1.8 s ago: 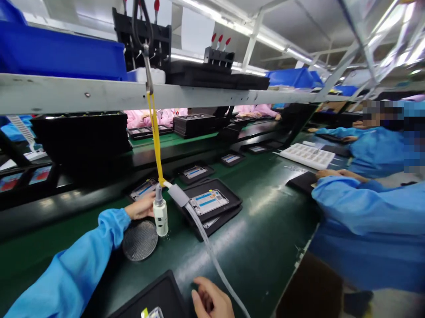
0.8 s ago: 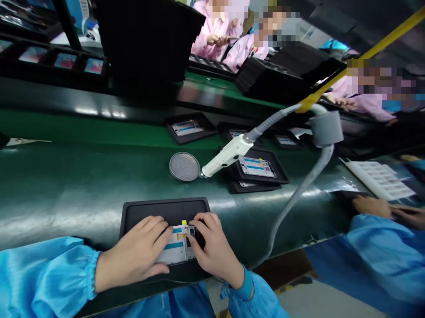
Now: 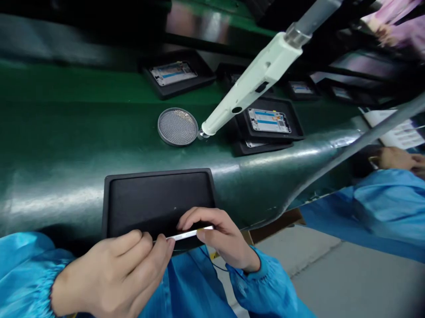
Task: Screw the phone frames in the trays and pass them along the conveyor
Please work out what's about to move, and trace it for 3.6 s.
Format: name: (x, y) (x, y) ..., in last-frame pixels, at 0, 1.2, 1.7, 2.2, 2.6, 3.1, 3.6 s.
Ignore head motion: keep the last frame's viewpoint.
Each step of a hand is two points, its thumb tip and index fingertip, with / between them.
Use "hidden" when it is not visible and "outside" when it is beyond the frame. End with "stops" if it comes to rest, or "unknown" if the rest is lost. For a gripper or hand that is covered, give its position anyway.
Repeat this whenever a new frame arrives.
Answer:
phone frame with blue strips: (174, 237) (170, 264) stops
left hand: (151, 270)/(168, 250) (144, 238)/(165, 232) stops
right hand: (194, 229)/(182, 231) (189, 244)/(177, 237) (190, 251)/(179, 236) (187, 251)/(178, 239) (200, 239)/(186, 233) (201, 234)/(186, 233) (204, 235)/(186, 235)

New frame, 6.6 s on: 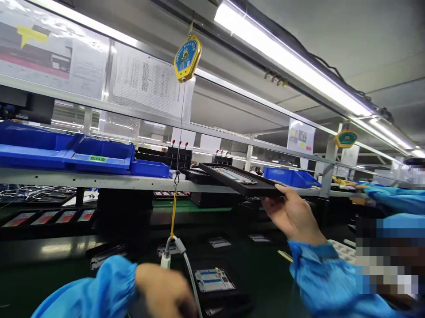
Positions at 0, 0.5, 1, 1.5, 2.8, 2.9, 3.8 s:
white electric screwdriver: (165, 262) (165, 262) (165, 262) (189, 261) (140, 268) (140, 269) hidden
black tray: hidden (210, 174) (224, 184) (224, 184) hidden hidden hidden
black tray: (108, 256) (106, 255) (109, 256) outside outside stops
phone frame with blue strips: (106, 260) (107, 257) (106, 257) outside outside outside outside
left hand: (210, 252)/(209, 257) (98, 270)/(97, 262) (101, 273)/(99, 265) outside outside outside outside

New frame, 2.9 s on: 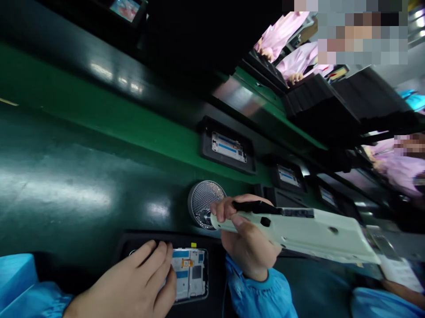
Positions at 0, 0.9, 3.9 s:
phone frame with blue strips: (171, 274) (169, 275) (155, 282)
left hand: (168, 293)/(177, 271) (170, 306)/(169, 284) outside

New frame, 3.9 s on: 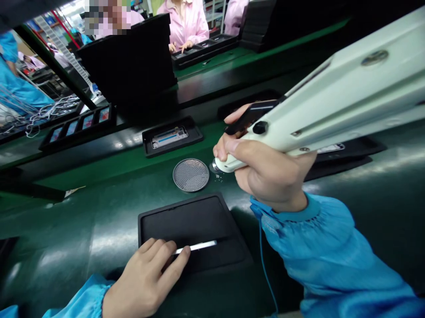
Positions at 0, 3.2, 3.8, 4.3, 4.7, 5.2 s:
white electric screwdriver: (325, 110) (188, 148) (201, 139) (185, 151) (183, 152) (179, 170)
phone frame with blue strips: (169, 137) (180, 249) (178, 247) (182, 250) (181, 245) (180, 245)
round metal screw dish: (191, 175) (191, 175) (192, 185) stops
left hand: (165, 263)/(188, 247) (188, 243)/(188, 238) (176, 196)/(178, 197) (181, 259)/(183, 247) (182, 260)/(179, 239) (181, 266)/(180, 244)
right hand: (227, 136)/(233, 124) (168, 158)/(174, 148) (177, 154)/(181, 143) (167, 162)/(170, 154) (167, 164)/(169, 157) (169, 178)/(169, 166)

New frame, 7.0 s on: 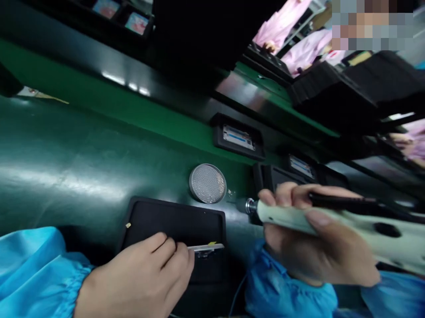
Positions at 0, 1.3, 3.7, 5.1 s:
white electric screwdriver: (352, 232) hidden hidden (269, 154)
phone frame with blue strips: (189, 249) (220, 295) hidden hidden
black tray: (238, 138) (238, 138) (220, 124) (180, 246)
phone frame with blue strips: (238, 138) (238, 138) (221, 122) (184, 261)
left hand: (178, 273)/(192, 254) (206, 315)/(228, 291) (201, 135)/(201, 126) (175, 260)/(177, 255)
right hand: (297, 209)/(317, 190) (410, 230)/outside unknown

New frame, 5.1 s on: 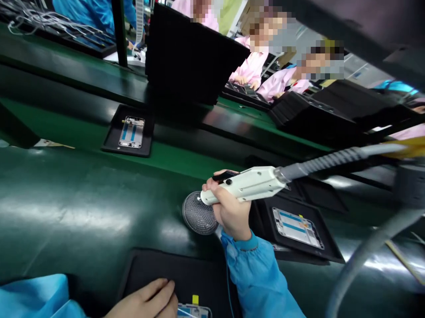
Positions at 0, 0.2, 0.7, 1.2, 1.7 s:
white electric screwdriver: (244, 186) (230, 184) (227, 186) (303, 205) (286, 229)
phone frame with blue strips: (183, 312) (182, 299) (176, 293) outside outside
left hand: (171, 310)/(174, 303) (171, 305)/(176, 301) (173, 312)/(178, 297) (173, 289)/(175, 290) (178, 277)/(174, 281)
right hand: (210, 183)/(217, 176) (202, 182)/(208, 175) (199, 183)/(205, 178) (244, 194)/(253, 189) (257, 225)/(265, 221)

